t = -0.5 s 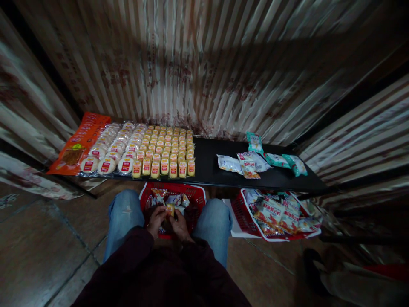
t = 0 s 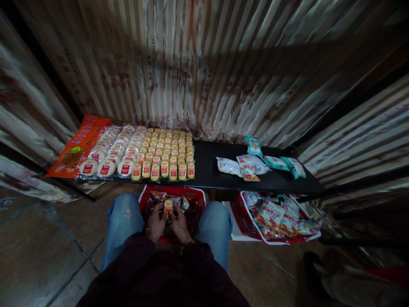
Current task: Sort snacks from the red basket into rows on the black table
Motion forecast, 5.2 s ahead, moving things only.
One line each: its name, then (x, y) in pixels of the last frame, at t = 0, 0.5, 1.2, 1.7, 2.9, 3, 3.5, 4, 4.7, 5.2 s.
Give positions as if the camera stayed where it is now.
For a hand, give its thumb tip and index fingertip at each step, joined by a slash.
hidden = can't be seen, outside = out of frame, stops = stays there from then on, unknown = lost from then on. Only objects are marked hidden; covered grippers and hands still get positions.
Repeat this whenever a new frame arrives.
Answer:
small yellow cake packet with red label: (168, 207) (166, 199) (166, 176) (167, 174) (166, 171) stops
left hand: (166, 214)/(165, 206) (165, 206)/(163, 199) (165, 187)/(164, 181) (163, 183)/(164, 176) (162, 184)/(166, 175) (162, 184)/(167, 174) (166, 182)/(167, 173) (165, 184)/(168, 174) (168, 181)/(169, 169) (167, 180)/(169, 169)
right hand: (170, 211)/(170, 203) (169, 205)/(170, 196) (166, 195)/(165, 182) (166, 191)/(166, 179) (166, 190)/(166, 177) (166, 190)/(166, 177) (184, 176)/(189, 165) (175, 175)/(187, 164) (174, 173)/(184, 162) (175, 173)/(183, 162)

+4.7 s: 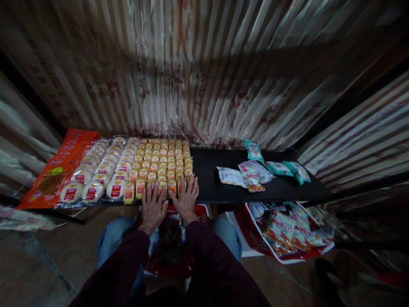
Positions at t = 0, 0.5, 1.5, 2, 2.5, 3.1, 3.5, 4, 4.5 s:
left hand: (165, 201)/(165, 187) (164, 199)/(165, 186) (164, 200)/(164, 187) (164, 199)/(164, 186) (164, 199)/(164, 186) (167, 199)/(165, 185) (166, 198)/(165, 184) (166, 199)/(165, 184) (166, 186)/(165, 172)
right hand: (172, 191)/(182, 177) (172, 190)/(181, 177) (172, 191)/(182, 177) (172, 188)/(184, 175) (173, 188)/(183, 174) (188, 173)/(197, 164) (184, 167)/(191, 158) (190, 165)/(194, 158) (191, 155)/(191, 150)

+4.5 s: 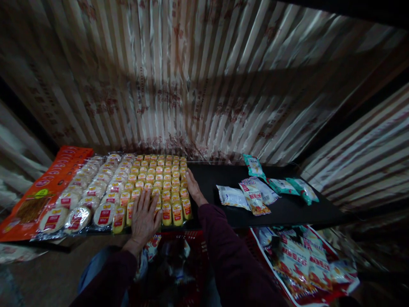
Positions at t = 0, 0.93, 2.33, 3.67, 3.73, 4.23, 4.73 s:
left hand: (159, 210)/(159, 194) (158, 277)/(163, 270) (156, 273)/(158, 265) (155, 272)/(155, 275) (157, 272)/(155, 273) unknown
right hand: (187, 174)/(188, 168) (198, 233)/(191, 235) (167, 270)/(165, 269) (190, 262)/(192, 256) (187, 263)/(189, 256) (182, 262)/(182, 261) (176, 271)/(174, 264)

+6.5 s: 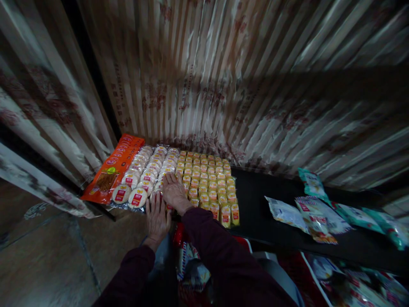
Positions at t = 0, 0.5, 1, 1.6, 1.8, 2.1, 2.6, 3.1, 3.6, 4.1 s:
left hand: (167, 210)/(165, 196) (169, 211)/(165, 195) (181, 213)/(180, 197) (180, 212)/(179, 197) (182, 211)/(182, 196) (185, 205)/(186, 191) (192, 207)/(193, 192) (200, 210)/(200, 196) (213, 215)/(214, 198) (217, 215)/(218, 200)
right hand: (162, 186)/(163, 178) (169, 183)/(169, 173) (183, 179)/(187, 170) (184, 176)/(187, 167) (189, 171)/(192, 163) (188, 170)/(192, 163) (194, 167)/(197, 159) (196, 167)/(198, 161) (210, 166)/(213, 158) (212, 170)/(214, 165)

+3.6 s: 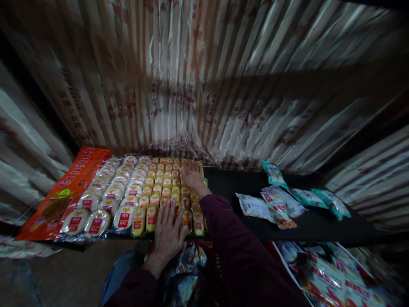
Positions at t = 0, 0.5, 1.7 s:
left hand: (184, 224)/(183, 206) (188, 223)/(189, 206) (211, 234)/(214, 216)
right hand: (180, 170)/(184, 162) (183, 175)/(185, 168) (206, 169)/(203, 167)

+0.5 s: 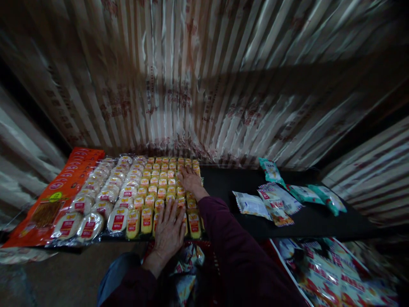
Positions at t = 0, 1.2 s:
left hand: (185, 223)/(185, 207) (208, 235)/(211, 216)
right hand: (179, 174)/(182, 167) (203, 168)/(200, 165)

